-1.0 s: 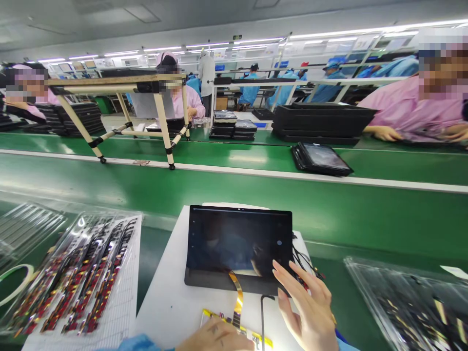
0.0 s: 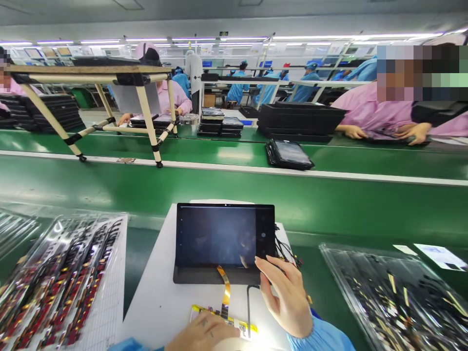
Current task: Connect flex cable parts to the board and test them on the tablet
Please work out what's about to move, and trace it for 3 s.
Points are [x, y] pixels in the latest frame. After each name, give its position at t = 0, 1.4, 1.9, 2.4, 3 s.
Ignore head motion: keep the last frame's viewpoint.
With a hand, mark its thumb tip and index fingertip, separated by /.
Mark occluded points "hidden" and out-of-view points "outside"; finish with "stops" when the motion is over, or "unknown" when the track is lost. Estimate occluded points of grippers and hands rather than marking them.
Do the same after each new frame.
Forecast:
white foam block: [238, 345] hidden hidden [251, 343] outside
right hand: [265, 272]/[254, 263] [261, 289]/[255, 266] [264, 287]/[266, 260] [276, 287]/[265, 268] outside/[278, 337]

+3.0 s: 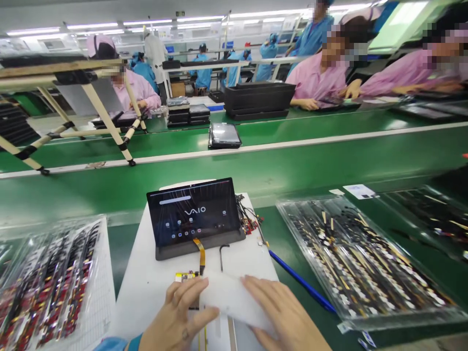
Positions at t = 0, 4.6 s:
white foam block: [234, 297] [275, 284]
left hand: [210, 347]/[213, 309] [217, 312]/[231, 309]

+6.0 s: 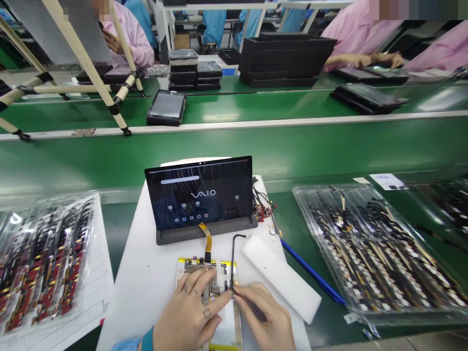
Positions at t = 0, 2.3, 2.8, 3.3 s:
white foam block: [281, 277] [233, 286] [250, 281] [247, 288]
black flex cable: [233, 259] [225, 246] stops
left hand: [218, 306]/[232, 290] [215, 282]/[226, 264] [212, 284]/[220, 263] [213, 288]/[224, 271]
right hand: [237, 295]/[232, 292] [271, 226]/[267, 206] [234, 193]/[238, 171] [251, 219]/[246, 212]

